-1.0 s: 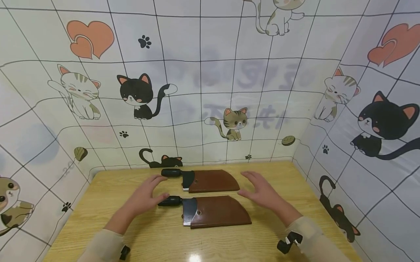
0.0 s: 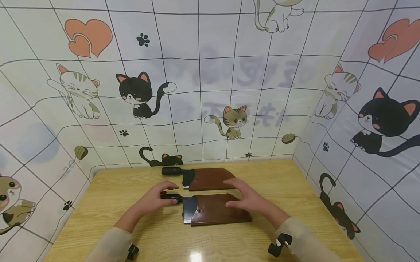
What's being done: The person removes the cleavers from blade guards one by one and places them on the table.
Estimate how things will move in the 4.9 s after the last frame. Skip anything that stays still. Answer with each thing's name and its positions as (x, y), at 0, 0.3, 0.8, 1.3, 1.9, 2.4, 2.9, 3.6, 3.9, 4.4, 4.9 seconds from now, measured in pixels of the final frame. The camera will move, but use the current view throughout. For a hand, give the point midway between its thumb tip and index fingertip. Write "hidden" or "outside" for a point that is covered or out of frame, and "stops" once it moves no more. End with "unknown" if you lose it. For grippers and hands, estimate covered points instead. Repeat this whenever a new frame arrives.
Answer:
black-handled cleaver: (190, 208) (190, 208) (190, 208) (190, 207) (190, 206) (191, 202) (192, 200) (192, 200) (191, 199) stops
brown leather blade guard: (219, 210) (219, 210) (219, 210) (216, 209) (216, 208) (217, 204) (218, 203) (217, 203) (217, 202) (225, 199) (227, 199)
right hand: (227, 193) (220, 200) (213, 209) (209, 211) (209, 209) (211, 205) (209, 205) (208, 204) (208, 203) (214, 201) (216, 201)

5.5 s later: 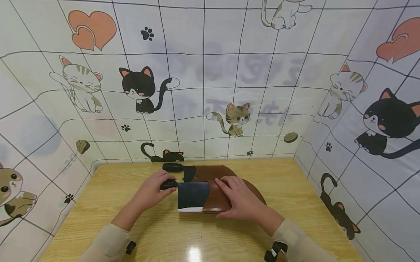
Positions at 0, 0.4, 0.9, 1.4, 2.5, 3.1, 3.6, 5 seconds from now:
black-handled cleaver: (194, 194) (194, 195) (192, 197) (191, 196) (187, 197) (184, 197) (178, 198) (172, 206)
brown leather blade guard: (230, 197) (230, 198) (231, 199) (233, 198) (241, 198) (245, 198) (250, 198) (258, 204)
left hand: (178, 186) (178, 187) (177, 188) (174, 188) (168, 187) (165, 188) (160, 189) (154, 196)
right hand: (219, 198) (219, 199) (220, 200) (223, 200) (230, 199) (234, 199) (239, 199) (248, 204)

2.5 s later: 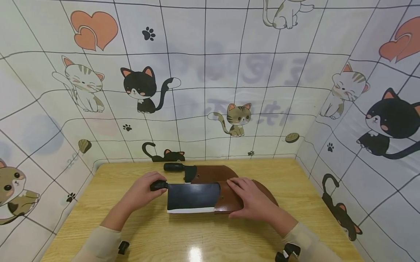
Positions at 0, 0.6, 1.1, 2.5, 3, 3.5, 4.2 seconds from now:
black-handled cleaver: (188, 196) (184, 197) (179, 198) (173, 206) stops
brown leather blade guard: (241, 198) (246, 198) (251, 198) (259, 205) stops
left hand: (169, 187) (166, 188) (161, 189) (155, 196) stops
right hand: (230, 199) (235, 199) (240, 199) (249, 205) stops

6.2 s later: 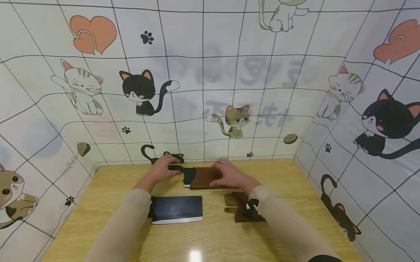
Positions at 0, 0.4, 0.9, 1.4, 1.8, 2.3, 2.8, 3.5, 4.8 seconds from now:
black-handled cleaver: (190, 176) (190, 176) (189, 176) (189, 176) (190, 174) (191, 172) (193, 170) stops
brown leather blade guard: (213, 178) (213, 178) (212, 178) (212, 177) (214, 177) (217, 174) (219, 172) (221, 170) (228, 169)
right hand: (213, 176) (205, 175) (201, 178) (199, 178) (200, 177) (202, 174) (204, 174) (206, 173) (212, 171)

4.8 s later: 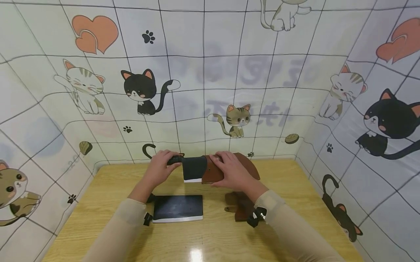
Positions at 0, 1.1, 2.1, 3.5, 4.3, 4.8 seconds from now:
black-handled cleaver: (195, 167) (196, 168) (195, 168) (192, 169) (190, 171) (185, 172)
brown leather blade guard: (228, 168) (230, 169) (234, 170) (238, 170) (244, 170) (248, 170)
left hand: (183, 160) (184, 161) (180, 160) (175, 161) (171, 164) (167, 166)
right hand: (213, 171) (214, 172) (219, 171) (223, 171) (229, 173) (234, 172)

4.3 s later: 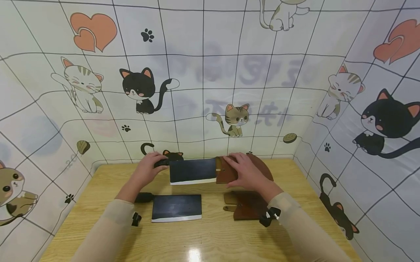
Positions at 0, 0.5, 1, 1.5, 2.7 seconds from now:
black-handled cleaver: (188, 170) (184, 172) (182, 174) (180, 176) (179, 179)
brown leather blade guard: (242, 170) (247, 170) (251, 170) (252, 173) (250, 177)
left hand: (170, 164) (166, 165) (164, 167) (164, 169) (164, 172)
right hand: (228, 172) (233, 172) (238, 172) (239, 175) (238, 178)

